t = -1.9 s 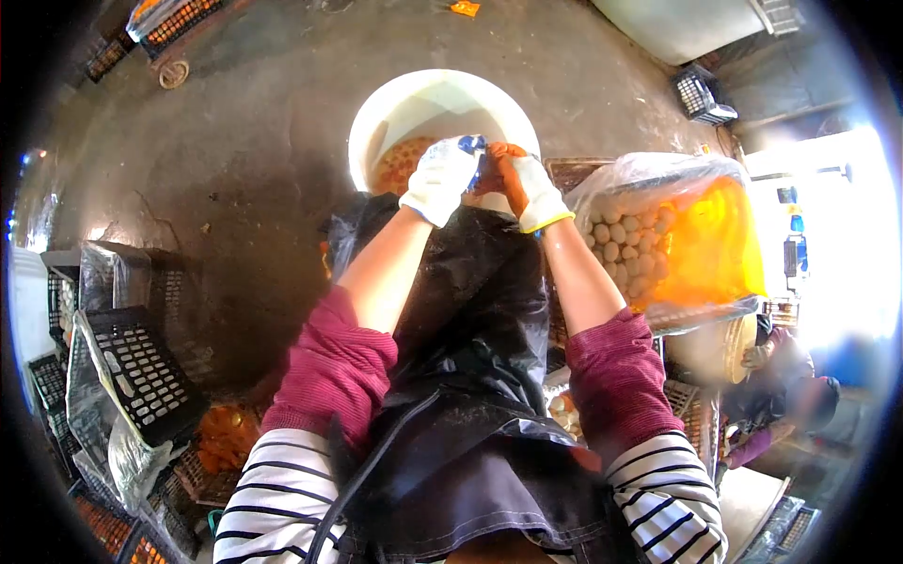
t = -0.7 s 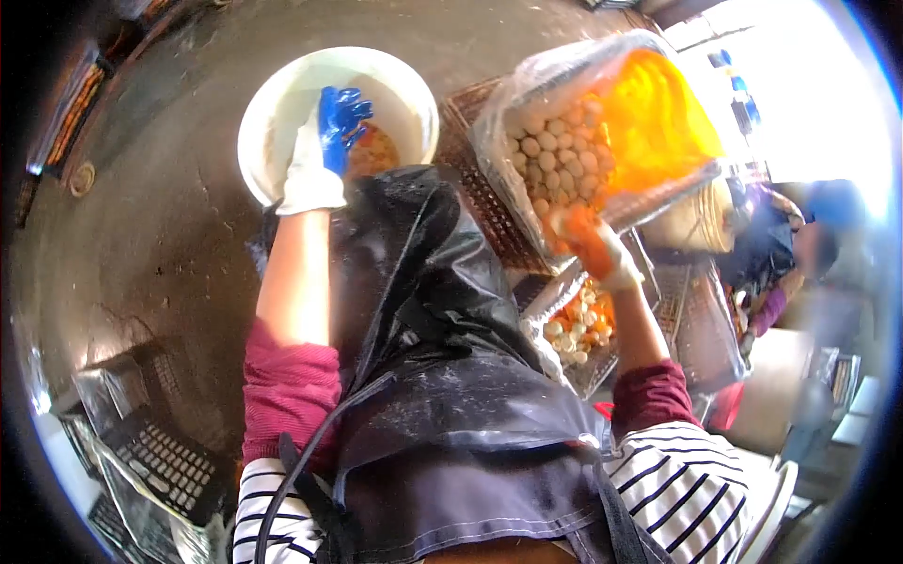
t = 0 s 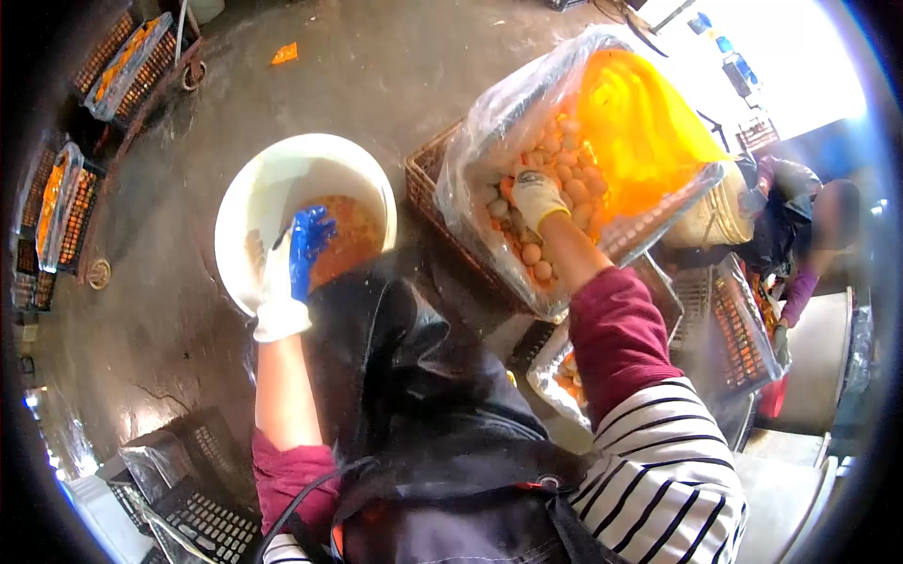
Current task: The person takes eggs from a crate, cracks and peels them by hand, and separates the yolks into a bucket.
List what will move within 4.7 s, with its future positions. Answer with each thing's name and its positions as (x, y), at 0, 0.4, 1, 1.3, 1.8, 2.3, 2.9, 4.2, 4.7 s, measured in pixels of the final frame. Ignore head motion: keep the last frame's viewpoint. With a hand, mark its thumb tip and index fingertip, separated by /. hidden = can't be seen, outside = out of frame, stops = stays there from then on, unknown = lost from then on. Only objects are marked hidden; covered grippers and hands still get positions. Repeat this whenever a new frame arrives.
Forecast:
pale duck egg: hidden hidden (505, 188) (496, 193) (308, 224) (324, 220) (296, 226) (619, 342) hidden
left hand: (295, 223)/(315, 213) (316, 225)/(331, 215) (329, 227)/(338, 218) (331, 227)/(336, 212) (320, 237)/(298, 201) (318, 246)/(302, 213) (297, 230)/(292, 212) (311, 237)/(315, 211) (259, 223)/(285, 211)
right hand: (506, 197)/(514, 184) (508, 178)/(510, 173) (524, 214)/(516, 203) (508, 185)/(494, 188) (311, 216)/(308, 206) (332, 217)/(329, 218) (304, 208)/(296, 208) (634, 348)/(645, 338) (535, 247)/(534, 225)

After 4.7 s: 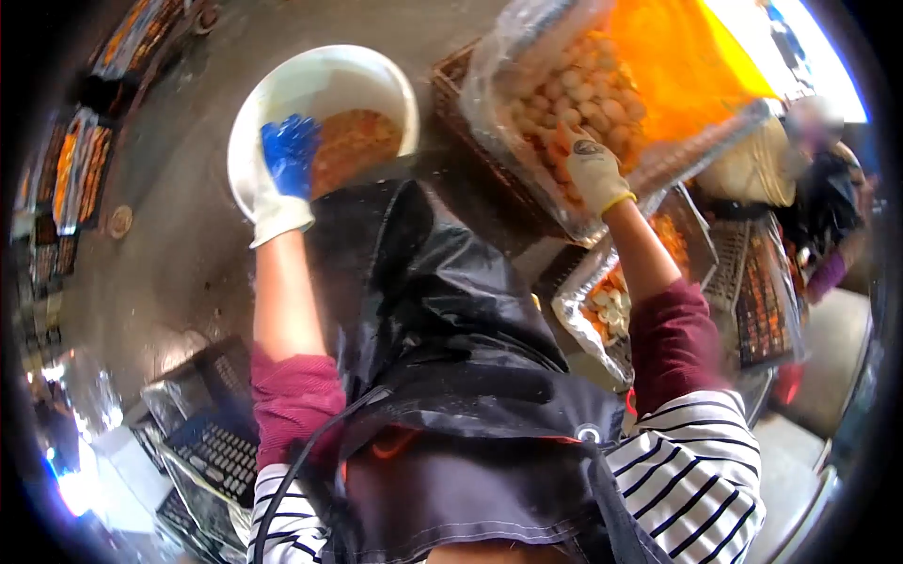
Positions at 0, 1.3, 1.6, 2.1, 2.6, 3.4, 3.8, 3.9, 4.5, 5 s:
pale duck egg: hidden (537, 139) (387, 94) (324, 136) (322, 132) (310, 106) (523, 154) (588, 200) hidden hidden
left hand: (270, 134)/(299, 120) (248, 134)/(276, 114) (273, 126)/(298, 113) (312, 138)/(309, 120) (305, 140)/(307, 132) (282, 117)/(302, 115) (273, 131)/(290, 120) (266, 136)/(285, 120) (292, 135)/(315, 123) (291, 130)/(305, 115)
right hand: (567, 159)/(567, 136) (538, 141)/(532, 122) (396, 65)/(391, 69) (327, 162)/(322, 137) (318, 118)/(322, 119) (309, 120)/(313, 120) (545, 188)/(530, 153) (613, 210)/(598, 193) (584, 164)/(583, 148) (568, 161)/(561, 144)

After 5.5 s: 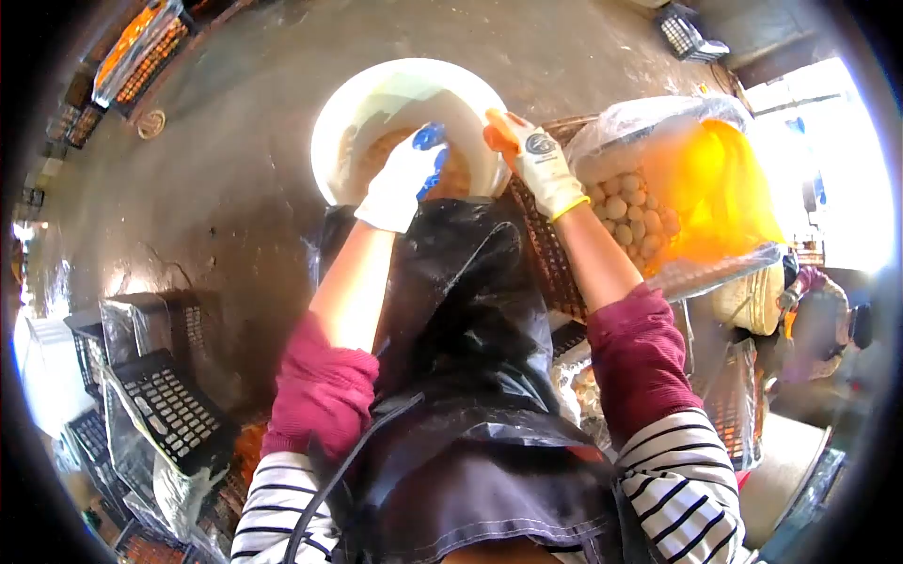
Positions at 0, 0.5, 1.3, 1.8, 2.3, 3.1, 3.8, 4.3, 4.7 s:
pale duck egg: (495, 131) (438, 140) (445, 121) (449, 134) hidden hidden hidden hidden hidden
pale duck egg: hidden hidden hidden hidden hidden hidden (465, 134) (445, 138) (439, 138)
left hand: (440, 143)/(445, 131) (442, 147)/(440, 131) (437, 124)/(447, 127) (389, 113)/(415, 110) (422, 120)/(440, 123) (458, 139)/(458, 141) (462, 139)/(463, 119) (440, 148)/(439, 121) (426, 147)/(426, 128)
right hand: (495, 139)/(490, 121) (433, 158)/(437, 138) (436, 136)/(440, 135) (472, 122)/(459, 119) (652, 359)/(664, 353) (612, 251)/(610, 225) (470, 132)/(467, 122) (446, 140)/(445, 134) (433, 132)/(435, 130)

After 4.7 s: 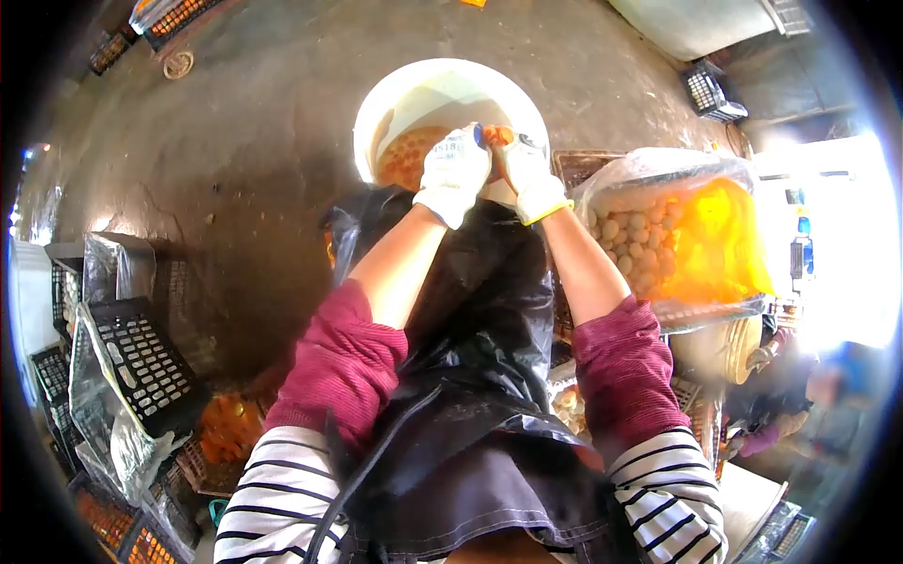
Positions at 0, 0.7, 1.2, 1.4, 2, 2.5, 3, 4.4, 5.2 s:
pale duck egg: (488, 142) (480, 139) (509, 135) (508, 138) (633, 350) hidden hidden hidden hidden
pale duck egg: hidden hidden hidden hidden hidden hidden (624, 239) (542, 147) hidden
left hand: (475, 147)/(478, 130) (482, 136)/(487, 145) (481, 120)/(490, 124) (454, 104)/(480, 121) (460, 109)/(487, 124) (488, 128)/(498, 139) (503, 143)/(504, 150) (502, 134)/(504, 130) (468, 126)/(473, 129)
right hand: (486, 135)/(485, 134) (499, 137)/(483, 134) (522, 121)/(508, 127) (522, 131)/(510, 138) (647, 352)/(637, 345) (619, 279)/(620, 271) (600, 248)/(600, 243) (566, 132)/(550, 135) (607, 297)/(607, 290)

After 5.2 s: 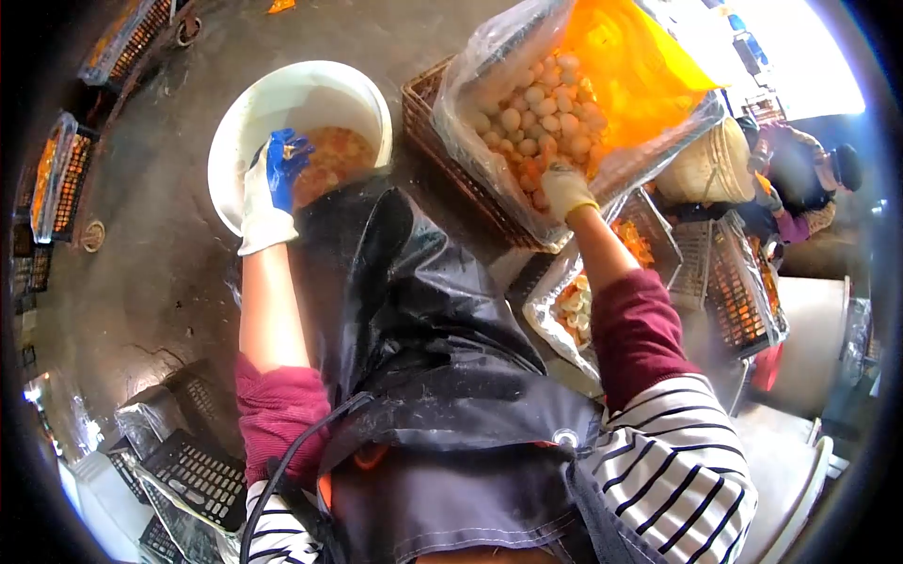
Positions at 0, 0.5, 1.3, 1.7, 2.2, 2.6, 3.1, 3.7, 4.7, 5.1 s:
pale duck egg: hidden (393, 94) (294, 127) (286, 136) (289, 119) (345, 120) hidden hidden hidden hidden
pale duck egg: hidden hidden hidden hidden hidden hidden hidden hidden (361, 92) (323, 123)
left hand: (272, 139)/(287, 133) (283, 124)/(299, 117) (288, 126)/(293, 116) (274, 138)/(286, 132) (282, 122)/(302, 122) (243, 145)/(269, 126) (278, 131)/(296, 124) (286, 137)/(304, 131) (296, 132)/(307, 127) (290, 139)/(298, 137)
right hand: (545, 186)/(542, 179) (400, 86)/(392, 77) (297, 123)/(297, 117) (288, 124)/(285, 124) (280, 121)/(282, 119) (351, 103)/(347, 108) (620, 222)/(621, 219) (542, 203)/(540, 198) (356, 88)/(361, 94) (314, 112)/(326, 108)

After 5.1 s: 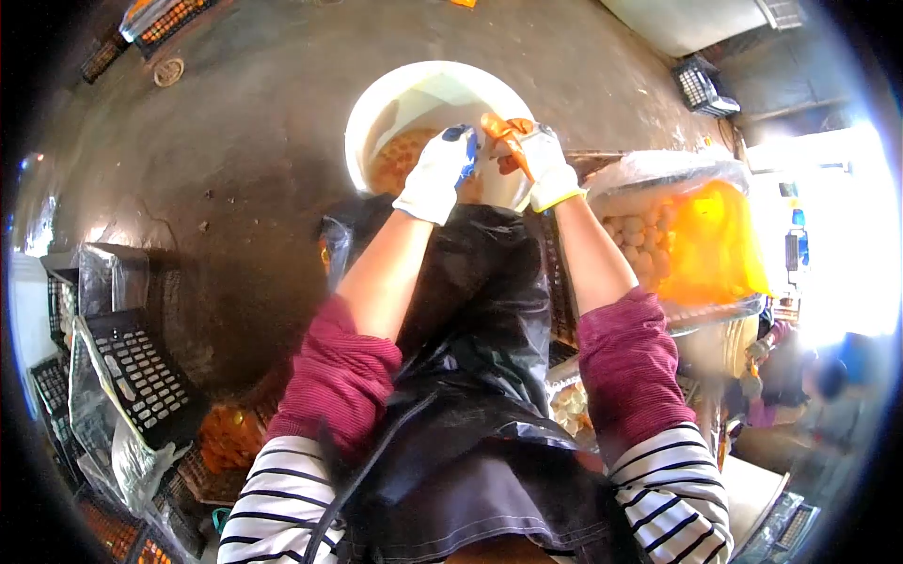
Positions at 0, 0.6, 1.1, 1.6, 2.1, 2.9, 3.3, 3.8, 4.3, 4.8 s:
pale duck egg: (494, 145) (542, 172) hidden hidden hidden hidden hidden hidden hidden hidden
pale duck egg: hidden hidden hidden hidden hidden (546, 155) (479, 142) (476, 134) (472, 122) (522, 134)
left hand: (470, 140)/(472, 142) (471, 139)/(473, 129) (460, 129)/(467, 131) (478, 147)/(479, 146) (482, 154)/(487, 145) (488, 150)/(488, 141) (480, 145)/(484, 135) (471, 124)/(478, 136) (464, 104)/(481, 118) (435, 104)/(479, 116)
right hand: (496, 132)/(501, 134) (562, 165)/(548, 165) (639, 355)/(633, 356) (605, 323)/(604, 318) (604, 328)/(601, 319) (548, 143)/(542, 142) (482, 139)/(479, 127) (486, 124)/(480, 117) (465, 122)/(467, 120) (540, 110)/(507, 105)

